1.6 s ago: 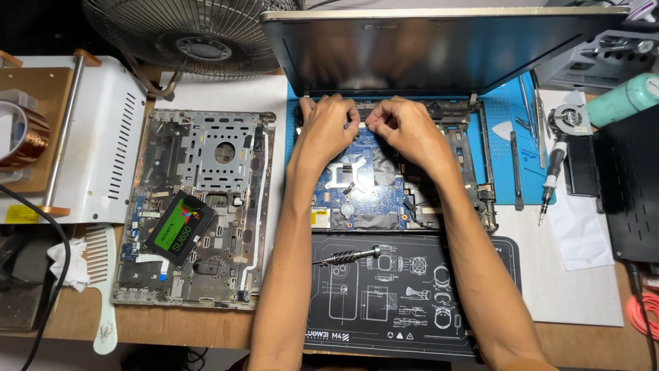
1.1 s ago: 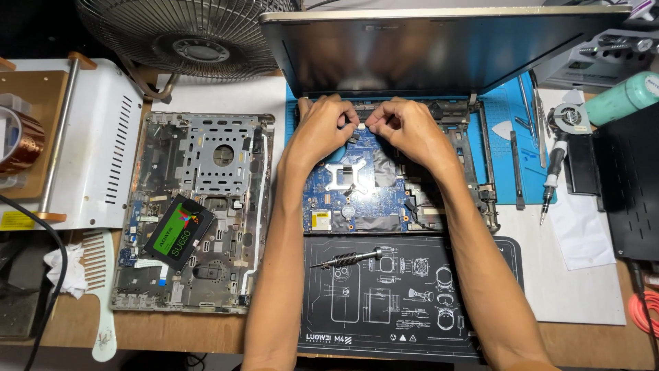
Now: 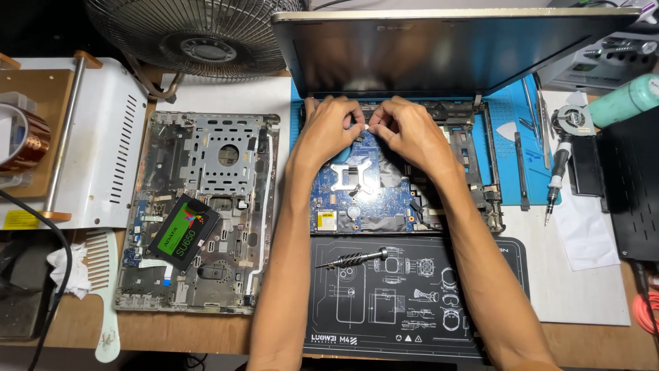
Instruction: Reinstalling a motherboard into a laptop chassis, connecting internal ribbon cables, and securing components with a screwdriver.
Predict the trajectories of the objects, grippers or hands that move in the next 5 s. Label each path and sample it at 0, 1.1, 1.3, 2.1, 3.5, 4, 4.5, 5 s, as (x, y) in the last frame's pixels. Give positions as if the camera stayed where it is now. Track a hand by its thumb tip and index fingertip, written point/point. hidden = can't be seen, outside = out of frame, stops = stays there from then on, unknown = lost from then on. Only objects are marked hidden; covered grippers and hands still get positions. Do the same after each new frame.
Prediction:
black cable with small white connector: (366, 127) (366, 126) (366, 127) (367, 127) (331, 130) (332, 126) stops
left hand: (361, 126)/(357, 128) (358, 125)/(358, 129) (359, 125)/(359, 129) (365, 126)/(357, 129) (308, 114)/(313, 118) (313, 136)/(312, 129) (308, 128)/(308, 121) (306, 126)/(310, 121)
right hand: (373, 130)/(374, 127) (376, 124)/(377, 120) (376, 124)/(377, 122) (376, 129)/(375, 127) (351, 142)/(352, 133) (357, 114)/(358, 117) (359, 109)/(361, 112) (360, 108)/(362, 113)

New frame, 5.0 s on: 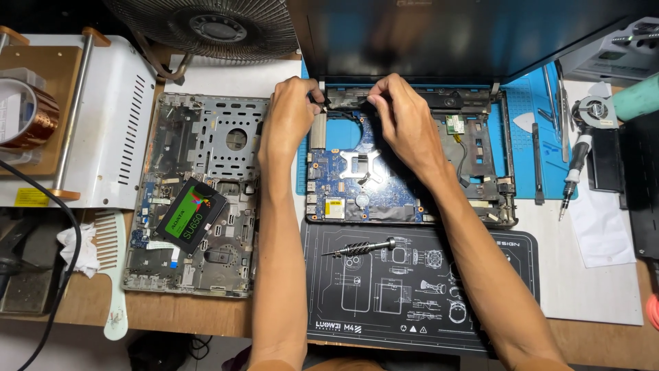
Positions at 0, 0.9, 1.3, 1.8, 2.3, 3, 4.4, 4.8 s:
left hand: (316, 112)/(320, 107) (319, 108)/(319, 106) (317, 102)/(322, 104) (313, 101)/(321, 101) (314, 101)/(323, 102) (330, 106)/(324, 99) (324, 110)/(321, 103) (322, 107)/(330, 105)
right hand: (372, 94)/(374, 99) (373, 96)/(375, 99) (372, 97)/(375, 100) (374, 98)/(375, 101) (373, 99)/(376, 102) (367, 115)/(363, 111) (369, 119)/(354, 116) (367, 118)/(355, 111)

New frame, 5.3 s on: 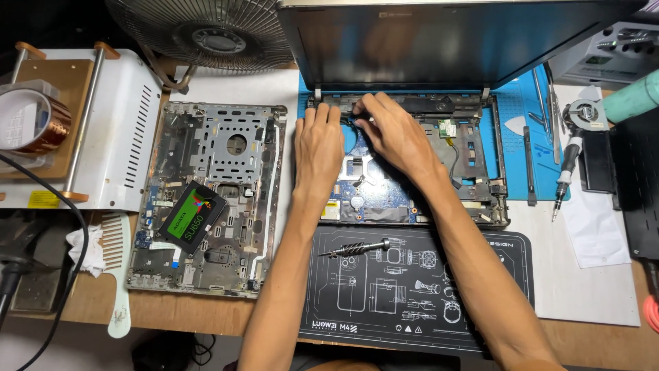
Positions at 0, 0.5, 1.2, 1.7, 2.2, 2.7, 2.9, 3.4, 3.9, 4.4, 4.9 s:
black cable with small white connector: (348, 116) (355, 115) (363, 116) stops
left hand: (336, 129)/(337, 118) (337, 127)/(339, 116) (352, 135)/(360, 119) (348, 135)/(358, 121) (347, 133)/(353, 118) stops
right hand: (359, 122)/(357, 114) (374, 116)/(371, 112) (389, 119)/(372, 115) (387, 118)/(371, 115) (380, 117)/(371, 114) (379, 117)/(372, 115) stops

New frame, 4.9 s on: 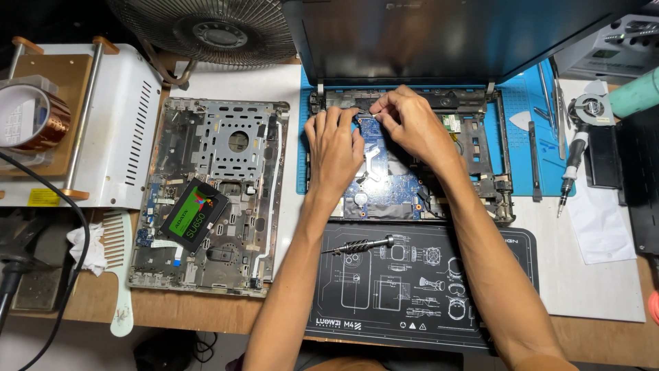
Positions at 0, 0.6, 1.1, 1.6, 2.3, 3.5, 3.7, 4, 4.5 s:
left hand: (353, 131)/(357, 112) (353, 131)/(356, 112) (355, 132)/(356, 113) (354, 131)/(358, 113) (350, 131)/(359, 115) (350, 118)/(357, 111) (352, 116)/(358, 112) stops

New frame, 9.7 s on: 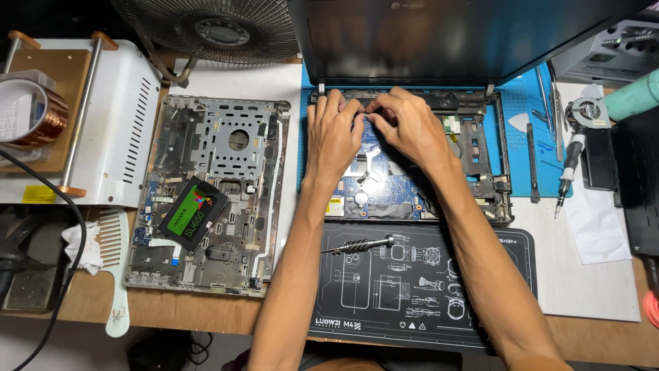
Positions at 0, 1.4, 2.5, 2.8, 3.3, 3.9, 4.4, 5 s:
black cable with small white connector: (364, 113) (355, 112) stops
left hand: (359, 116)/(360, 116) (342, 123)/(346, 117) (340, 127)/(347, 118) (338, 125)/(347, 121) (340, 124)/(348, 115) (327, 122)/(342, 112) (335, 122)/(347, 120) (337, 124)/(350, 121)

